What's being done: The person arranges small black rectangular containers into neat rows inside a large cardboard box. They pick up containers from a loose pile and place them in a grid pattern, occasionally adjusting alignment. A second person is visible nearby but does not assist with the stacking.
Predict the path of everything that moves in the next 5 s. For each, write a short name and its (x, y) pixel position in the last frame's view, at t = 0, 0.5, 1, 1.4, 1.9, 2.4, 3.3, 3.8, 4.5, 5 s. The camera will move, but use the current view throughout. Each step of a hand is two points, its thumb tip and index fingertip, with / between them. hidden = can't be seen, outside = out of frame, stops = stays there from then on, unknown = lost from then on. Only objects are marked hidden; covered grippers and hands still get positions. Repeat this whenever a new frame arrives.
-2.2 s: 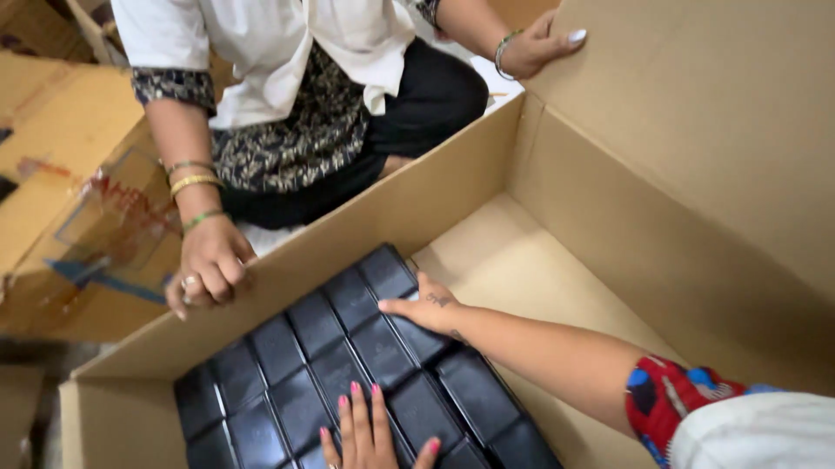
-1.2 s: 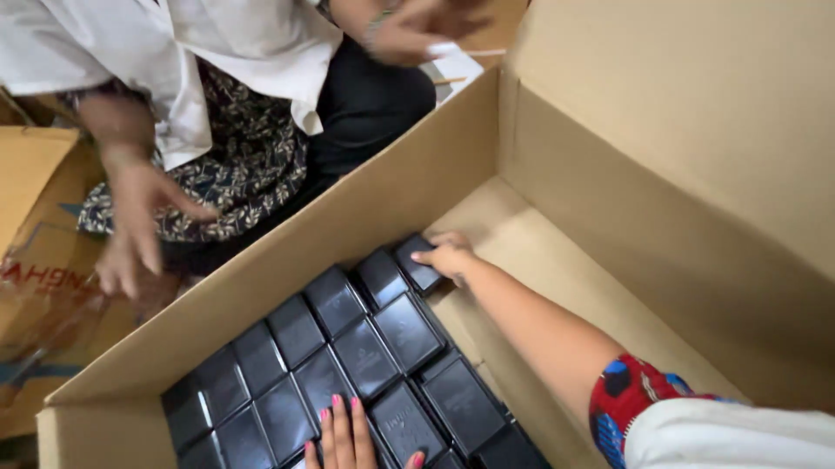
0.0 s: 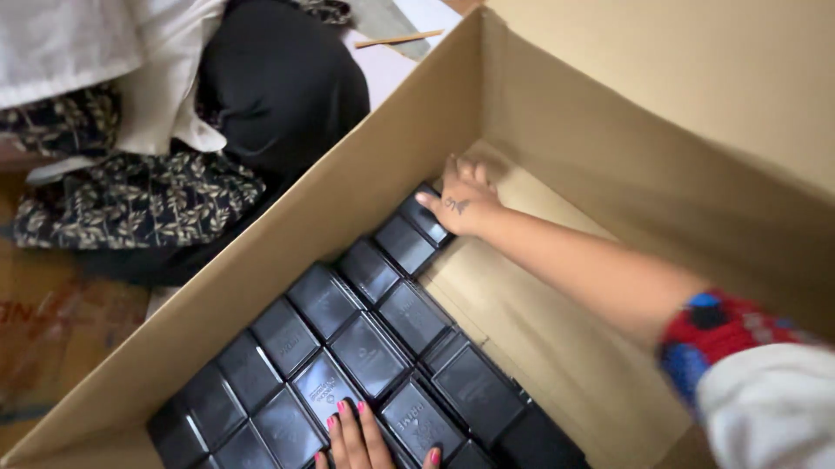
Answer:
small black rectangular container: (476, 391) (443, 346) (455, 180) (464, 176) stops
small black rectangular container: (538, 440) (538, 440) (538, 440) (538, 440) (521, 416) (564, 447) (636, 453) outside outside outside
small black rectangular container: hidden hidden hidden hidden hidden hidden hidden (384, 247) (384, 247) (445, 279)
left hand: (437, 441)/(358, 404) (435, 422)/(358, 384) (413, 406)/(356, 385) (428, 434)/(354, 396) (425, 428)/(349, 390) stops
right hand: (422, 201)/(450, 166) (438, 357)/(448, 292) (440, 152)/(465, 144) (466, 263)/(480, 263) (553, 467)/(538, 391) (593, 462)/(559, 424) outside/(635, 445) outside/(569, 434) outside/(623, 453) (450, 283)/(466, 262)

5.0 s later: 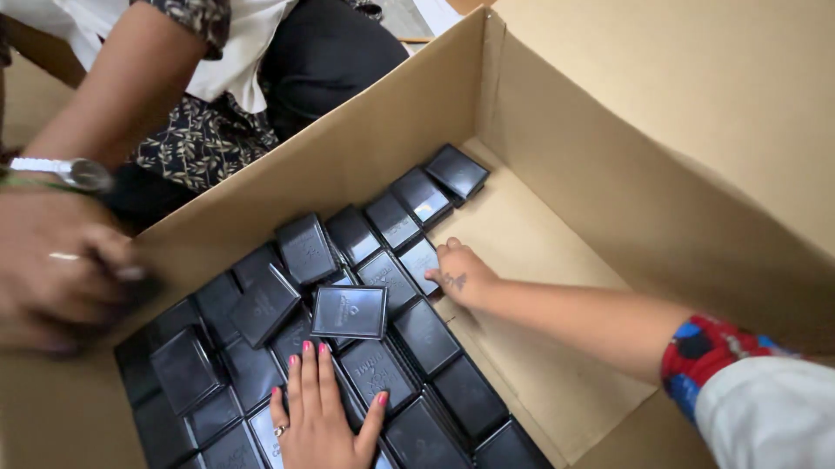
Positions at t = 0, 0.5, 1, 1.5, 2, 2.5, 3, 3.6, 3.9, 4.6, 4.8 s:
small black rectangular container: (350, 313) (331, 313) (273, 238) (430, 165) (501, 160) (503, 178) (485, 159) (479, 151) stops
small black rectangular container: hidden hidden hidden hidden (343, 308) (343, 308) (343, 308) (324, 297) (322, 296) (443, 221) (435, 236)
right hand: (427, 273)/(445, 257) (342, 343)/(340, 268) (266, 266)/(308, 238) (429, 178)/(466, 154) (497, 167)/(526, 152) (536, 198)/(525, 203) (510, 139)/(505, 158) (318, 331)/(348, 275) (321, 329)/(351, 264) (435, 227)/(452, 208) (433, 236)/(441, 219)

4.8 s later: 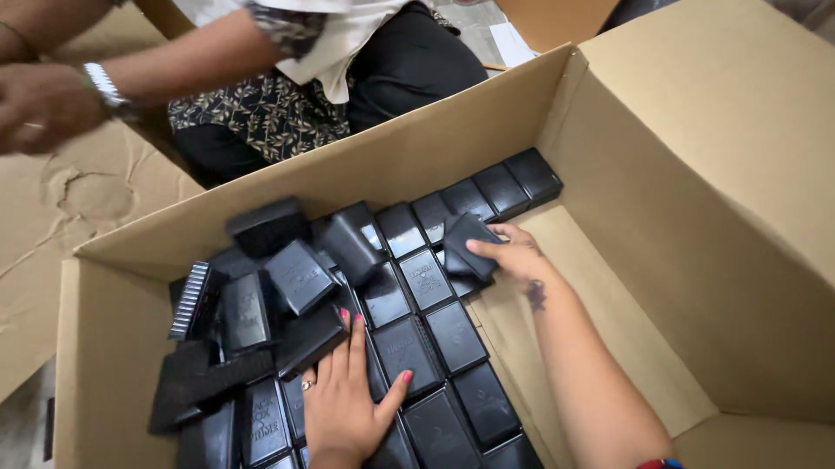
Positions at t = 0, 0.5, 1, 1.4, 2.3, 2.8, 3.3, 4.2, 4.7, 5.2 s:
small black rectangular container: (472, 248) (455, 237) (518, 212) (489, 249) (498, 247) stops
small black rectangular container: hidden hidden hidden hidden (432, 342) (392, 283) (423, 277) (491, 241) (449, 197) (424, 205)
left hand: (404, 373)/(351, 318) (406, 373)/(353, 318) (406, 373)/(353, 318) (405, 375)/(353, 319) (405, 376)/(356, 318) (405, 376)/(363, 317) (409, 377)/(377, 319) stops
right hand: (471, 247)/(479, 234) (460, 230)/(465, 234) (515, 219)/(537, 210) (496, 232)/(516, 219) (428, 347)/(447, 311) (396, 279)/(410, 262) (419, 284)/(441, 259) (480, 265)/(519, 224) (462, 206)/(479, 196) (422, 222)/(443, 195)

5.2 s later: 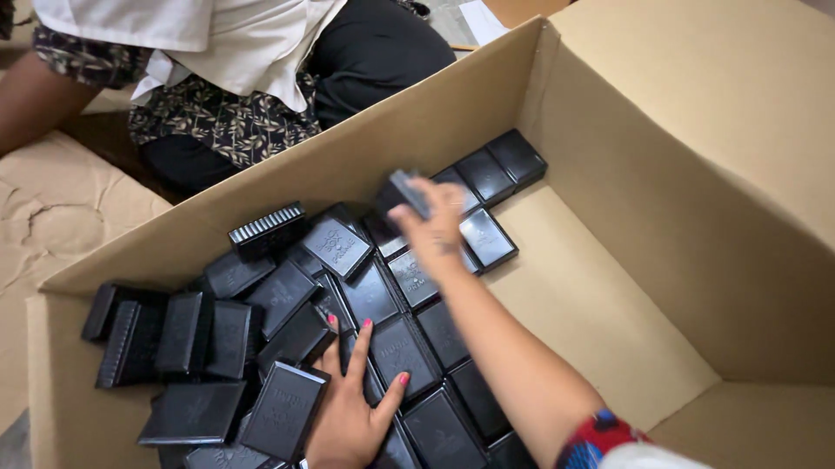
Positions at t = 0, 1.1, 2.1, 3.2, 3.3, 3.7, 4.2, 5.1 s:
small black rectangular container: (404, 198) (516, 213) stops
small black rectangular container: (337, 246) (310, 261) hidden hidden hidden hidden hidden hidden
small black rectangular container: hidden hidden (356, 304) (365, 243) (380, 208) (428, 238) (487, 279) (564, 212)
left hand: (403, 377)/(365, 322) (413, 370)/(374, 316) (440, 358)/(373, 326) (437, 385)/(375, 322) (437, 384)/(374, 319) (438, 383)/(375, 323) (438, 382)/(375, 321) (431, 382)/(371, 323)
right hand: (405, 216)/(425, 186) (312, 277)/(330, 226) outside/(469, 450) (361, 239)/(392, 207) (384, 198)/(402, 178) (432, 257)/(419, 216) (518, 295)/(487, 256) (557, 202)/(566, 207)

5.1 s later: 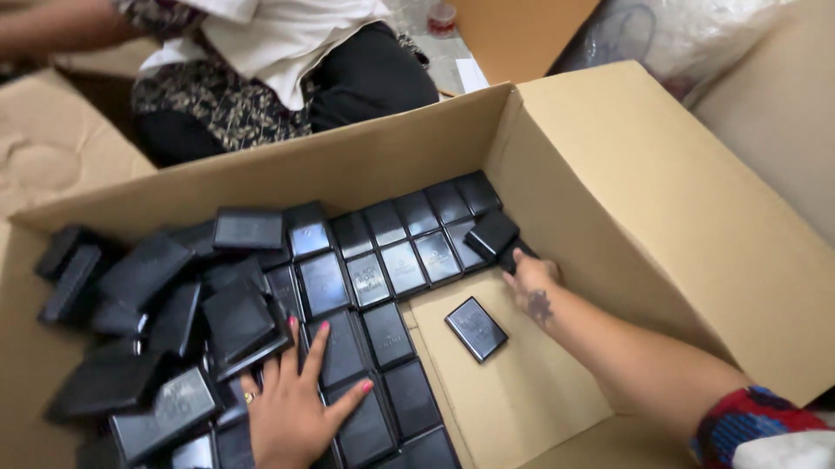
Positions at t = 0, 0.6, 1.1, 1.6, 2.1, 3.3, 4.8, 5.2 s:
small black rectangular container: (515, 257) (498, 227) (503, 236) (500, 234) (506, 241) stops
small black rectangular container: hidden hidden (317, 287) (317, 287) (317, 287) (317, 287) (336, 287) (350, 270)
small black rectangular container: hidden hidden hidden hidden hidden hidden (271, 321) (220, 315)
left hand: (364, 386)/(319, 321) (365, 382)/(320, 320) (367, 381)/(322, 327) (366, 383)/(322, 323) (367, 382)/(321, 322) (367, 382)/(323, 325) (299, 373)/(246, 312) (263, 331)/(215, 326)
right hand: (511, 246)/(519, 253) (487, 223)/(493, 251) (528, 228)/(526, 236) (481, 264)/(500, 228) (463, 324)/(400, 325) (412, 320)/(439, 284) (341, 290)/(365, 270) (358, 273)/(359, 269)

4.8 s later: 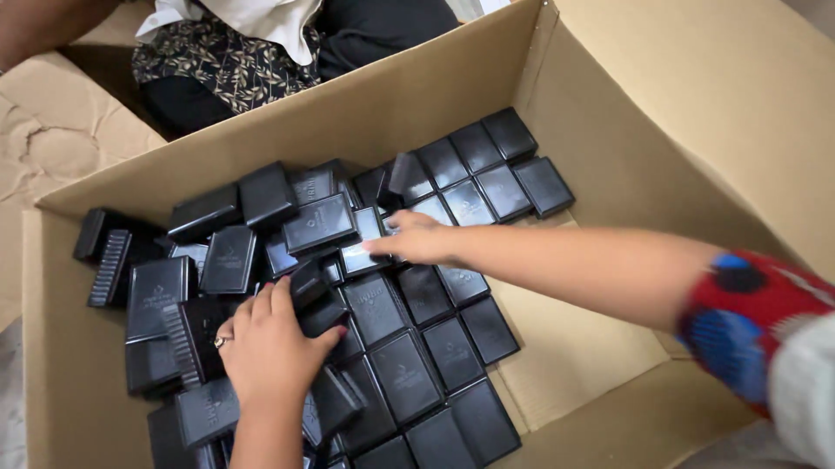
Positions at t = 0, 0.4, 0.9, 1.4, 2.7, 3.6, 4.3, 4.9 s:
small black rectangular container: (363, 248) (373, 228) (558, 299) (536, 266) (501, 269) stops
small black rectangular container: (303, 287) (250, 284) (488, 334) (508, 340) (488, 335) stops
small black rectangular container: (407, 176) (407, 176) (407, 176) (407, 176) (483, 246) (568, 222) (541, 239) (541, 239)
small black rectangular container: hidden hidden hidden hidden hidden (353, 302) (329, 329) (327, 319)
left hand: (337, 335)/(278, 278) (296, 297)/(249, 295) (494, 341)/(458, 332) (518, 373)/(486, 318) (468, 281)/(430, 192) (477, 370)/(434, 264) (318, 342)/(323, 297) (320, 322)/(321, 316)
right hand: (370, 250)/(393, 228) (386, 232)/(387, 228) (537, 311)/(519, 293) (515, 273)/(522, 269) (500, 222)/(506, 223) (525, 216)/(530, 209) (409, 225)/(418, 196) (396, 253)/(406, 223)

